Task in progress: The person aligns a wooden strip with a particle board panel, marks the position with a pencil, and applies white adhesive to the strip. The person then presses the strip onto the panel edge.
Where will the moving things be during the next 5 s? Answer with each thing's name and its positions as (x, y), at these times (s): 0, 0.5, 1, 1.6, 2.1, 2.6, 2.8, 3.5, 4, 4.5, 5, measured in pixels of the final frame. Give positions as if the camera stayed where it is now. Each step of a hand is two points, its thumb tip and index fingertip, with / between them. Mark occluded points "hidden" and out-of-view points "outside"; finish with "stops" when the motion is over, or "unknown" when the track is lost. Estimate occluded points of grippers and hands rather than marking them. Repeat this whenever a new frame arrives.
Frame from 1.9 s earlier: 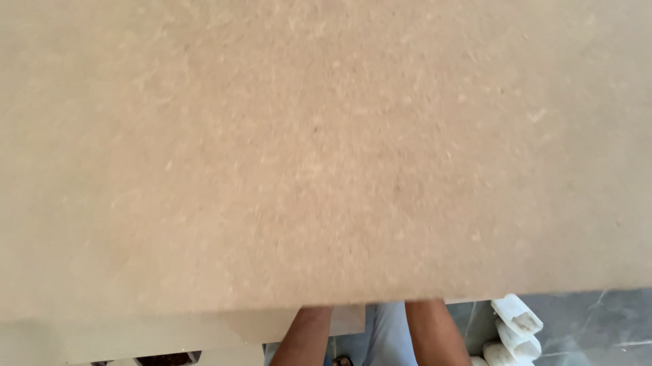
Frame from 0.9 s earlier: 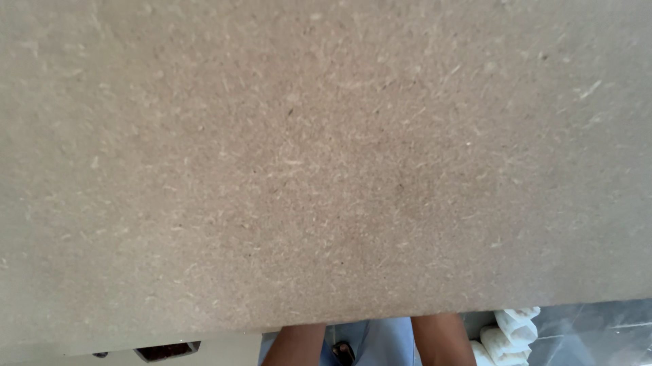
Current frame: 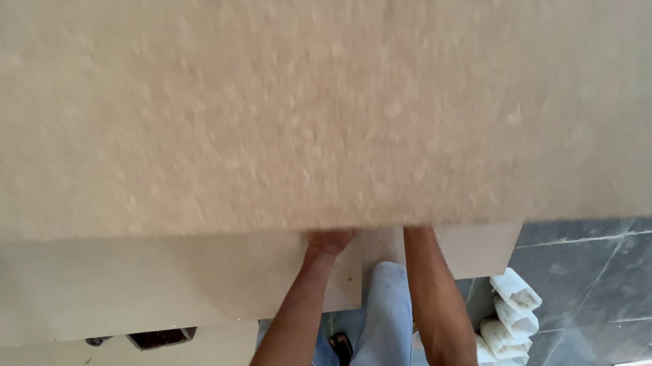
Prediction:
red pencil: hidden (396, 182) (393, 231) (391, 279) (389, 308) (384, 335) (399, 349) outside outside outside outside
left hand: (352, 209)/(344, 187) (347, 207)/(345, 176) (336, 218)/(343, 199) (334, 302)/(344, 293) (330, 306)/(343, 299) (326, 316)/(338, 307) (331, 334)/(336, 326) (346, 327)/(343, 319) (357, 325)/(353, 317) (365, 294)/(346, 306) (366, 326)/(361, 322)
right hand: (394, 160)/(394, 155) (381, 176)/(378, 171) (381, 214)/(377, 208) (378, 256)/(374, 250) (378, 283)/(373, 276) (375, 309)/(372, 302) (385, 324)/(382, 315) (357, 338)/(355, 329) (369, 336)/(368, 324) (385, 332)/(383, 322) (385, 335)/(384, 326)

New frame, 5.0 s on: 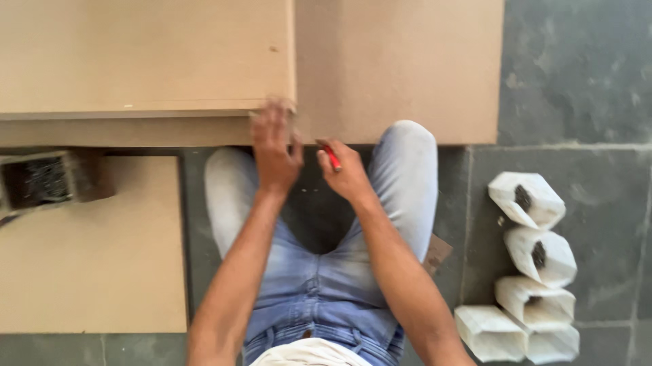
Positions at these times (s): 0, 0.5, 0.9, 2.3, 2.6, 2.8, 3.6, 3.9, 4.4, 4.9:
red pencil: (332, 158) (235, 225) (297, 171) (303, 157) (321, 134) (355, 101) (406, 98) stops
small wooden stool with yellow base: (438, 253) (438, 253) (438, 253) (438, 253) (438, 253) (438, 253) (438, 253) (438, 253) (417, 255) (453, 239)
left hand: (294, 132)/(282, 104) (279, 172)/(298, 163) (285, 174)/(304, 165) (283, 180)/(287, 172) (286, 180)/(289, 174) (285, 181)/(287, 175) (291, 181)/(294, 175) (282, 189)/(286, 183) (288, 193)/(289, 186) (291, 184)/(296, 178)
right hand: (321, 151)/(320, 140) (243, 203)/(236, 180) (296, 149)/(291, 141) (302, 161)/(306, 170) (315, 143)/(314, 148) (352, 111)/(350, 116) (341, 168)/(332, 158) (485, 224)/(483, 212) (413, 261)/(419, 251) (445, 245)/(456, 234)

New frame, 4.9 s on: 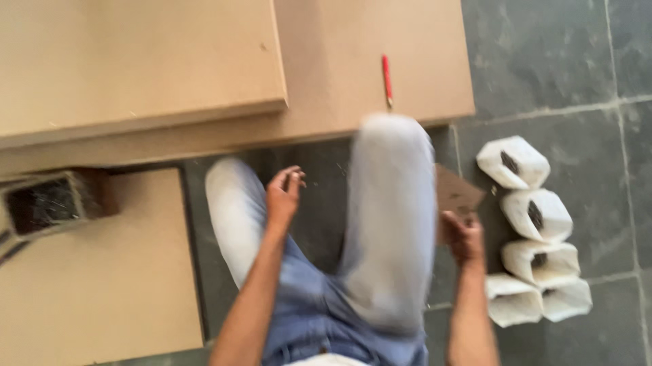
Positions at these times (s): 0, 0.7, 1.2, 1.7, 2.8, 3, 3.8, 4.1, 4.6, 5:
red pencil: (387, 81) (387, 81) (387, 67) (324, 144) (300, 125) (300, 123) (299, 118) stops
small wooden stool with yellow base: (454, 201) (444, 7) (426, 41) stops
left hand: (295, 170)/(299, 165) (348, 89)/(343, 74) (319, 116)/(318, 106) (277, 160)/(277, 151) (276, 164)/(281, 156) (274, 167)/(281, 157) (272, 170)/(281, 159) (274, 169)/(283, 158) (280, 166)/(288, 157) (285, 167)/(293, 160)
right hand: (448, 209)/(456, 200) (467, 1)/outside (388, 77)/(393, 63) (322, 138)/(318, 135) (301, 144)/(289, 118) (301, 137)/(290, 118) (307, 127)/(293, 118) (311, 121)/(299, 113) (306, 128)/(293, 118) (305, 127)/(291, 117)

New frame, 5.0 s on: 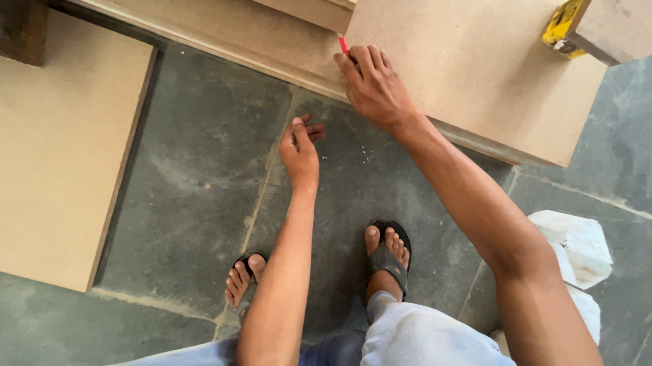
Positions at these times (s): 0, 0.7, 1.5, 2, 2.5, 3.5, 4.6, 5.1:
red pencil: (348, 57) (361, 62) (351, 57) (337, 51) (343, 51) (322, 44) (338, 42) (330, 44)
left hand: (297, 121)/(310, 117) (301, 118)/(311, 113) (305, 116)/(313, 108) (308, 118)/(317, 110) (307, 119)/(315, 112) (299, 111)/(308, 102) (267, 33)/(292, 22) (280, 83)/(301, 77)
right hand: (350, 80)/(340, 54) (363, 84)/(355, 62) (351, 81)/(343, 56) (342, 75)/(332, 50) (347, 76)/(337, 51) (328, 72)/(320, 48) (350, 75)/(339, 41) (335, 67)/(328, 48)

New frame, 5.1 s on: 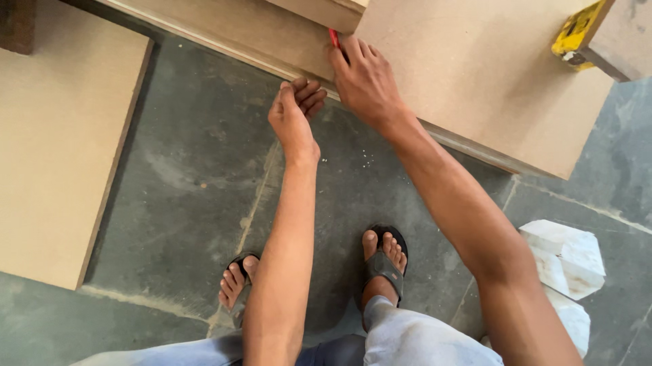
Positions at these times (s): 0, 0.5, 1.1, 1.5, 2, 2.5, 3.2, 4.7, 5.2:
red pencil: (336, 46) (344, 52) (360, 62) (345, 54) (337, 51) (356, 58) (462, 62) (507, 36) (507, 36)
left hand: (283, 84)/(305, 78) (288, 91)/(308, 88) (290, 94)/(309, 91) (286, 95)/(306, 92) (286, 96)/(306, 93) (290, 97)/(307, 94) (317, 69)/(318, 60) (301, 12)/(311, 23) (299, 7)/(305, 14)
right hand: (340, 70)/(334, 50) (349, 78)/(341, 58) (362, 85)/(357, 70) (349, 80)/(345, 63) (342, 74)/(338, 59) (361, 83)/(356, 68) (448, 79)/(456, 53) (364, 59)/outside (351, 49)/outside

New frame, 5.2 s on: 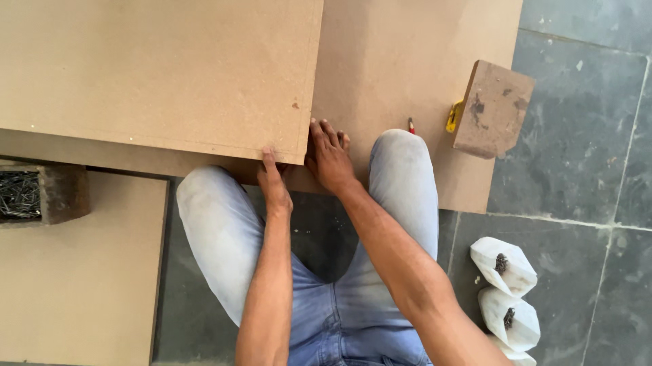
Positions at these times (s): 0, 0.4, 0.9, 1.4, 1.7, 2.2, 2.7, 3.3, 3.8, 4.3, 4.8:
particle board panel: (158, 73) (160, 75) (160, 77) (161, 73) (161, 74) (175, 66) (175, 66) (188, 76) (174, 69) stops
pale wooden strip: hidden (318, 79) (320, 71) (325, 73) (326, 65) (326, 56) (328, 57) (365, 65) (368, 63) (383, 107) (377, 114)
left hand: (264, 152)/(270, 143) (264, 152)/(271, 142) (264, 152)/(270, 144) (263, 154)/(270, 145) (263, 153)/(270, 146) (302, 145)/(279, 143) (306, 96)/(310, 43) (301, 97)/(313, 50) (325, 107)/(319, 68) (334, 193)/(333, 155) (367, 195)/(356, 155)
right hand: (307, 159)/(315, 123) (325, 147)/(329, 118) (313, 142)/(318, 122) (327, 140)/(336, 118) (313, 130)/(334, 98) (311, 124)/(332, 90) (313, 119)/(332, 87) (337, 123)/(366, 95) (338, 122)/(368, 93) (381, 153)/(377, 125) (381, 156)/(374, 137)

